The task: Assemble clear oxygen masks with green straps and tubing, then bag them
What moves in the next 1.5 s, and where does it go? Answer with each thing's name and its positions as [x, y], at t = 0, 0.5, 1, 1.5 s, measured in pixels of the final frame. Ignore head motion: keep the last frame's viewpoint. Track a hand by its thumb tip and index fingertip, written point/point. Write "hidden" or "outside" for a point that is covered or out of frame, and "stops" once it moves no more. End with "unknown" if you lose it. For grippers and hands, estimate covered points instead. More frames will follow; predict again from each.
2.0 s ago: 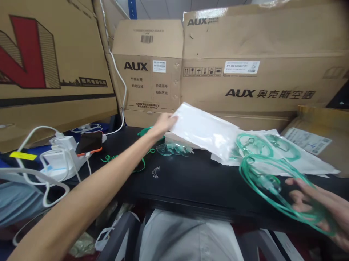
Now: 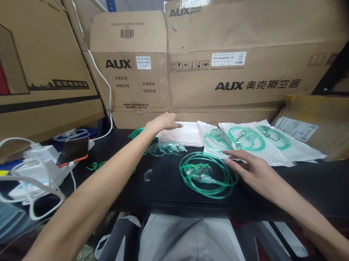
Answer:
oxygen mask with coiled green tubing: [206, 175] [204, 177] [197, 175] [200, 177]
left hand: [183, 127]/[179, 120] [192, 160]/[198, 159] [186, 139]/[196, 163] [214, 192]/[201, 180]
right hand: [225, 159]/[222, 154] [218, 184]/[214, 185] [201, 182]/[207, 186] [204, 185]/[206, 190]

